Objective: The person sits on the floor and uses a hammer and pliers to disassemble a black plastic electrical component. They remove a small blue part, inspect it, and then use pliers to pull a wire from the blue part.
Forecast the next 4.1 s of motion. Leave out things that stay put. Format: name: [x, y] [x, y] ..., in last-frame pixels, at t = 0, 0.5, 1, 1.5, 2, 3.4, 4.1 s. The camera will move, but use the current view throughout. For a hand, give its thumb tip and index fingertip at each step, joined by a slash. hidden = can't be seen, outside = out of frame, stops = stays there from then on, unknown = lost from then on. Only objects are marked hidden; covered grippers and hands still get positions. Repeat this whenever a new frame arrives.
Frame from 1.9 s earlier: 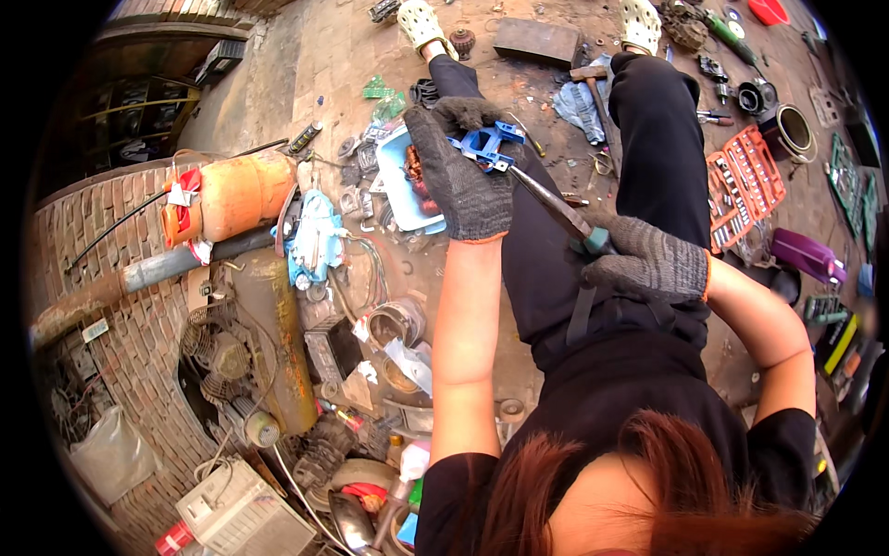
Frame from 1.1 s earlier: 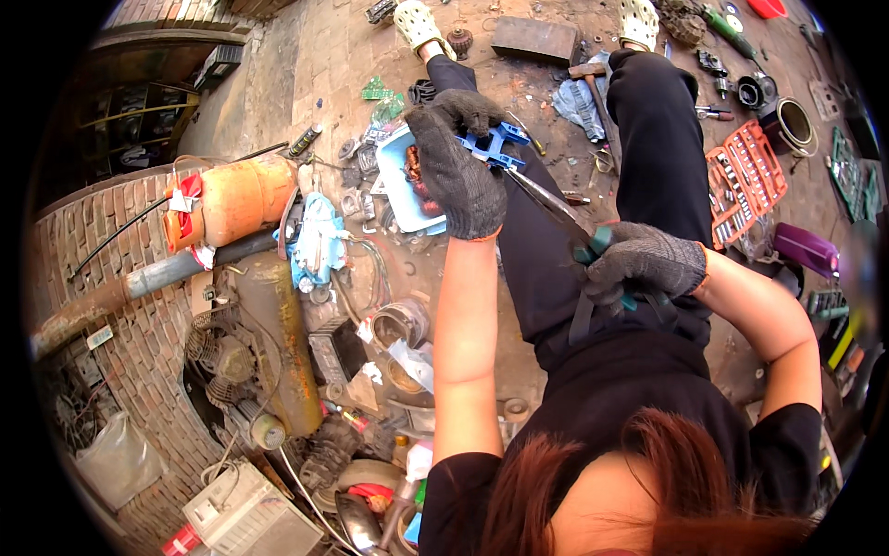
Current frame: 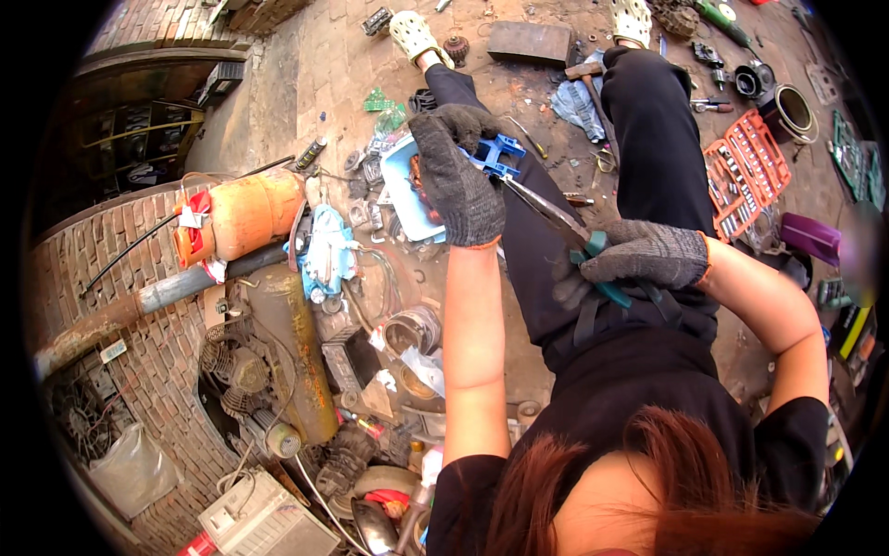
blue plastic part with copper coil: [496, 156] [491, 155] [486, 149] [498, 158] [518, 194] [496, 126] [429, 138]
long-nose pliers with teal handles: [576, 234] [577, 225] [558, 209] [579, 211] [608, 206] [563, 171] [599, 170]
small silver metal strip: [501, 174] [500, 179] [494, 168] [507, 182] [528, 194] [508, 123] hidden
left hand: [409, 125]/[464, 140] [412, 129]/[464, 130] [406, 141]/[446, 135] [459, 127]/[477, 120] [530, 160]/[532, 176] [472, 96]/[480, 103] [395, 124]/[427, 114]
right hand: [586, 271]/[565, 276] [580, 262]/[584, 240] [567, 233]/[574, 208] [595, 234]/[592, 206] [628, 233]/[618, 205] [562, 206]/[566, 174] [583, 205]/[583, 192]

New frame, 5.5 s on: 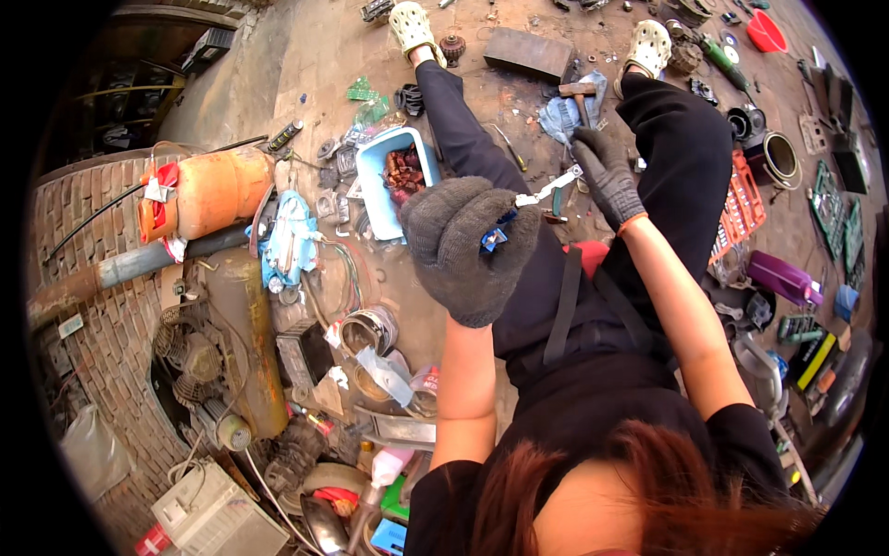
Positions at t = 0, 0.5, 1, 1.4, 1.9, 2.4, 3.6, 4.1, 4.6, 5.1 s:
blue plastic part with copper coil: [496, 234] [519, 222] [502, 210] [484, 111] [485, 105] [489, 108] [481, 109] [483, 106] [481, 100] [468, 94]
small silver metal strip: [550, 186] [555, 195] [551, 182] outside hidden hidden hidden hidden hidden [499, 69]
left hand: [529, 205]/[506, 197] [561, 210]/[531, 188] [546, 191]/[523, 173] [507, 99]/[501, 96] [487, 93]/[490, 101] [488, 95]/[492, 102] [476, 96]/[477, 106] [482, 92]/[482, 102] [482, 89]/[482, 97] [482, 86]/[477, 86]
right hand: [576, 145]/[577, 131] [570, 180]/[546, 191] [568, 210]/[545, 175] outside [551, 58]/[554, 56] [553, 47]/[556, 48] [553, 80]/[557, 78] [550, 78]/[554, 77] [549, 74]/[553, 72] [504, 64]/[516, 79]

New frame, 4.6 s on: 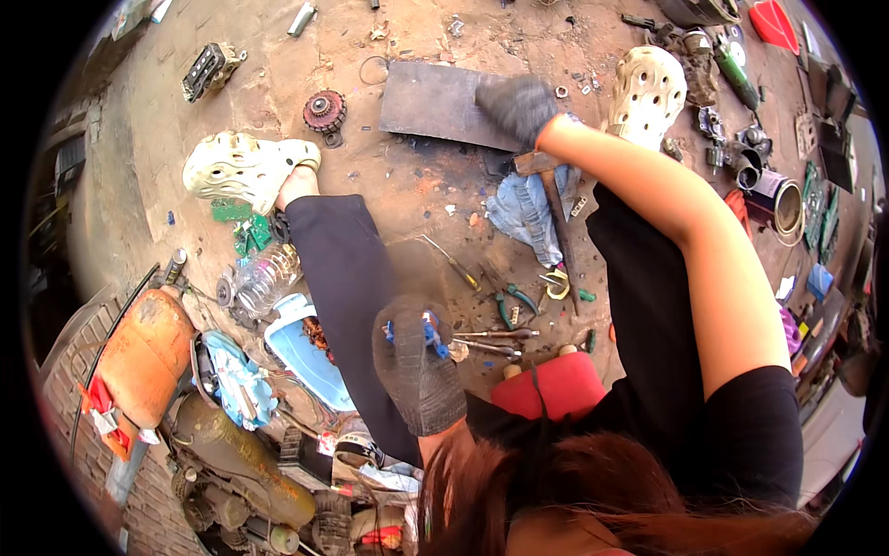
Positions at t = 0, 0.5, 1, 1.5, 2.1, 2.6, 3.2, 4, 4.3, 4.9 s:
blue plastic part with copper coil: [414, 334] [392, 341] [416, 340] [426, 336] [412, 336] [415, 335] [415, 333] [461, 316] [452, 317] [453, 315]
small silver metal strip: hidden [429, 262] [446, 299] [455, 309] [451, 295] [455, 290] [437, 283] [436, 256] hidden hidden
left hand: [409, 314]/[410, 306] [410, 320]/[398, 302] [457, 315]/[423, 298] [434, 321]/[424, 300] [440, 320]/[426, 294] [452, 314]/[430, 293] [408, 312]/[394, 292] [468, 295]/[468, 281] [459, 298]/[456, 283] [458, 294]/[456, 284]
right hand: [491, 123]/[497, 115] [438, 252]/[467, 284] [496, 297]/[439, 296] [484, 307]/[451, 301] [485, 297]/[444, 294] [490, 293]/[442, 292] [444, 246]/[449, 284] [428, 245]/[424, 258] [462, 132]/[473, 124] [456, 116]/[476, 104]

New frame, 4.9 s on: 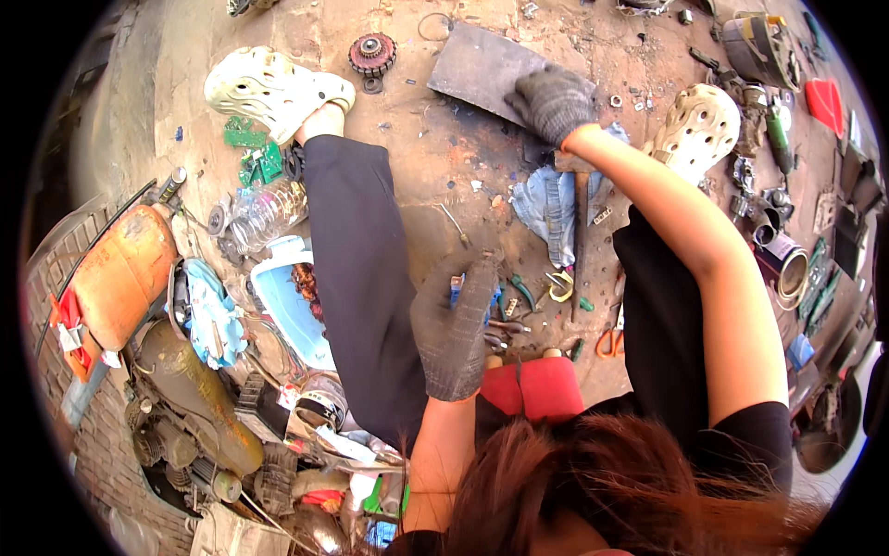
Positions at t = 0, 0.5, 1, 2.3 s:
blue plastic part with copper coil: [471, 293] [468, 297] [450, 300] [480, 270]
left hand: [484, 272]/[480, 261] [477, 276]/[475, 264] [454, 275]/[450, 257] [502, 249]/[500, 237]
right hand: [508, 92]/[531, 86] [509, 92]/[524, 87] [531, 52]/[545, 52] [532, 89]/[551, 88]

